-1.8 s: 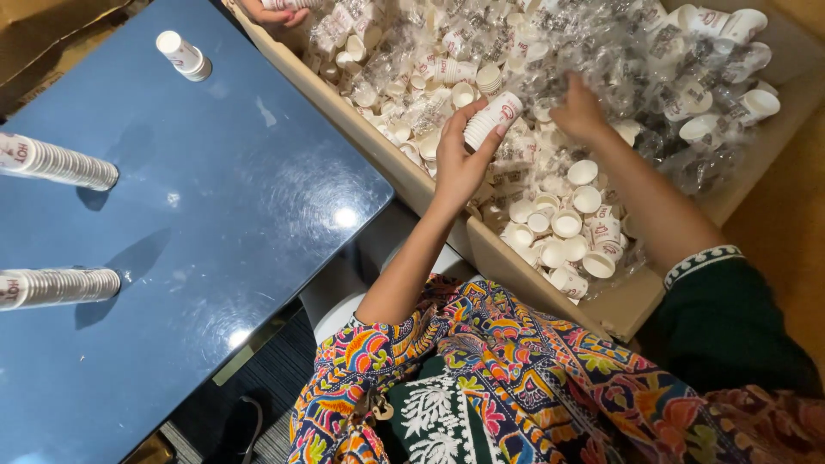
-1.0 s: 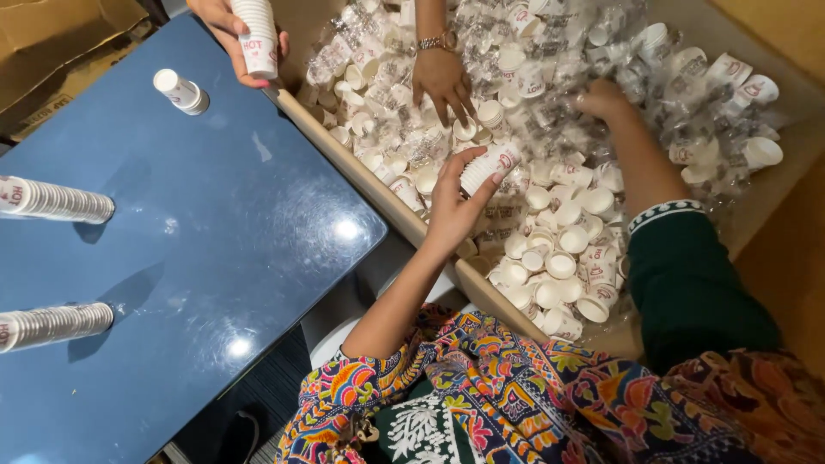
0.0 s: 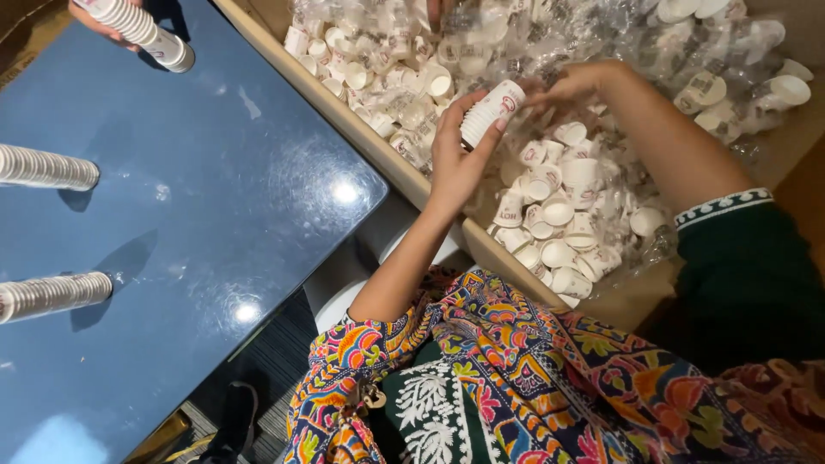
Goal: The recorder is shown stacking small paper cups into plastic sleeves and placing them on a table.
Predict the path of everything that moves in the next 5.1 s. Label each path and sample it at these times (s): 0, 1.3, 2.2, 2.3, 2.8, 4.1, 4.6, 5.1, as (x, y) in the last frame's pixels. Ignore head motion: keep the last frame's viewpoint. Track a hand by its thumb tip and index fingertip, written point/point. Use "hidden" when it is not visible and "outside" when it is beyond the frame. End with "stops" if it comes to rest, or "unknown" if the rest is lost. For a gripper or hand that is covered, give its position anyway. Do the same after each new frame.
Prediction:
stack of white paper cups: (491, 113) (518, 142) (513, 143) (509, 135) (497, 117) (500, 116) (509, 125) (502, 131)
white paper cup: hidden hidden hidden hidden hidden (532, 72) (522, 96) hidden
clear plastic sleeves: (554, 52) (606, 98) stops
left hand: (500, 122)/(481, 95) (518, 152)/(520, 129) (513, 153)/(513, 128) (510, 147)/(512, 123) (496, 120)/(487, 101) (511, 129)/(498, 99) (508, 122)/(505, 110) (507, 119)/(509, 112)
right hand: (526, 102)/(521, 118) (523, 182)/(514, 156) (501, 190)/(495, 174) (523, 124)/(524, 82) (544, 84)/(545, 74) (558, 90)/(567, 86) (539, 103)/(557, 84) (542, 144)/(538, 129)

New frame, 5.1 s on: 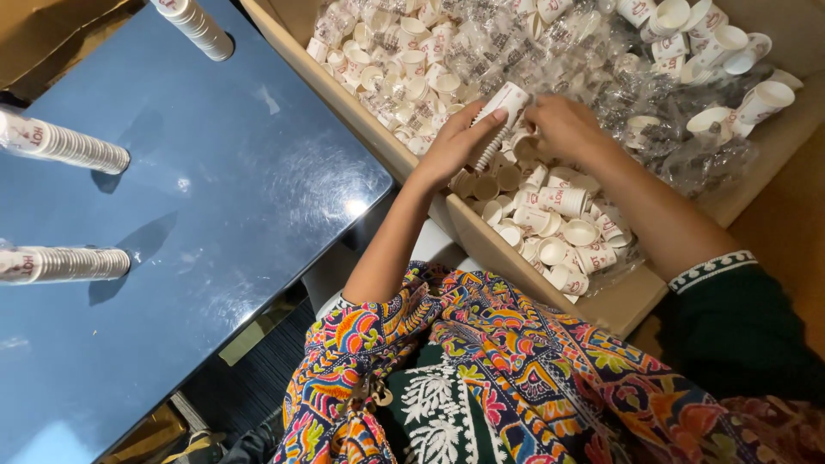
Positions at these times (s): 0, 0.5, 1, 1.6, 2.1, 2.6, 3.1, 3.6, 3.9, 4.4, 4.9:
stack of white paper cups: (496, 126) (496, 122) (496, 122) (497, 123) (505, 128) (491, 110) (498, 124) (507, 140) (505, 129) (501, 118) (505, 120)
white paper cup: hidden hidden hidden (532, 133) (549, 85) hidden hidden hidden hidden hidden hidden
white paper cup: hidden hidden hidden hidden hidden hidden hidden (549, 106) (531, 81) (518, 90) hidden
left hand: (500, 113)/(504, 111) (500, 115)/(495, 115) (507, 116)/(505, 121) (510, 120)/(503, 124) (513, 129)/(510, 132) (492, 103)/(493, 101) (499, 116)/(503, 116) (514, 136)/(515, 135) (508, 126)/(503, 122) (498, 114)/(495, 97) (502, 122)/(496, 101)
right hand: (538, 148)/(534, 134) (545, 94)/(551, 93) (531, 149)/(534, 144) (537, 141)/(543, 134) (531, 104)/(536, 78) (509, 131)/(500, 125) (501, 143)/(511, 131) (535, 126)/(533, 109) (541, 96)/(551, 90) (537, 112)/(529, 101) (499, 154)/(499, 132)

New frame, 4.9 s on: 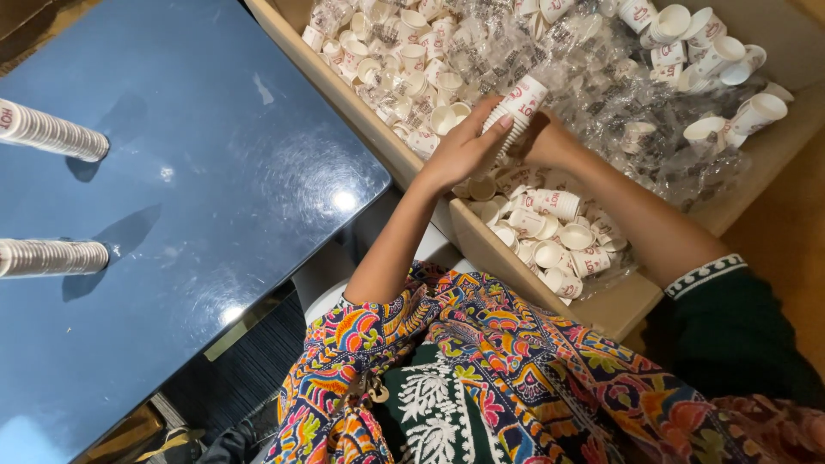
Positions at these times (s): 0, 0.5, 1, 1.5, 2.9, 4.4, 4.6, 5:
stack of white paper cups: (509, 119) (515, 122) (511, 115) (509, 119) (513, 124) (498, 106) (500, 107) (504, 119)
left hand: (507, 120)/(500, 99) (510, 125)/(505, 108) (504, 120)/(503, 94) (504, 121)/(497, 95) (508, 130)/(508, 99) (495, 109)/(492, 75) (496, 110)/(494, 77) (503, 120)/(502, 88)
right hand: (499, 152)/(500, 130) (538, 97)/(534, 65) (516, 169)/(509, 164) (571, 51)/(566, 61) (558, 103)/(560, 51) (516, 168)/(515, 152) (509, 196)/(509, 178) (540, 110)/(545, 62)

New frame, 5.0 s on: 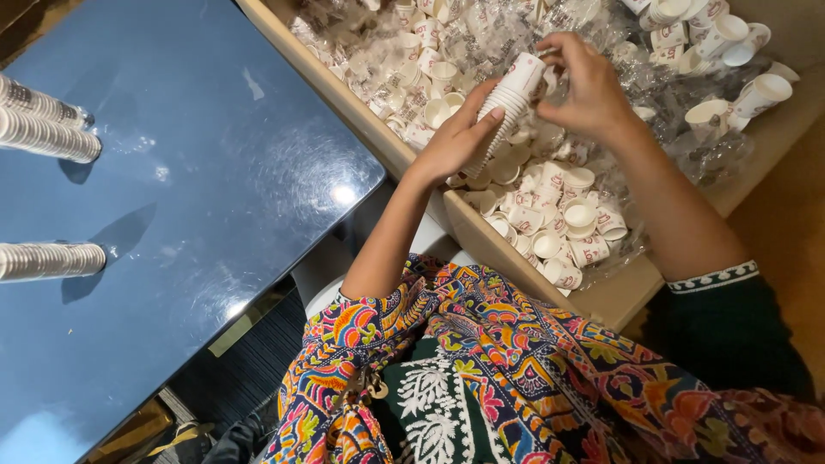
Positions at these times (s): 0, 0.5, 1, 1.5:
stack of white paper cups: (501, 111) (503, 123) (493, 103) (481, 92)
clear plastic sleeves: (571, 69) (563, 64) (557, 60) (564, 25)
left hand: (501, 111)/(499, 78) (504, 116)/(504, 90) (491, 102)/(486, 62) (479, 91)/(469, 51)
right hand: (539, 100)/(543, 50) (535, 86)/(525, 81) (526, 98)/(542, 97) (615, 19)/(609, 21)

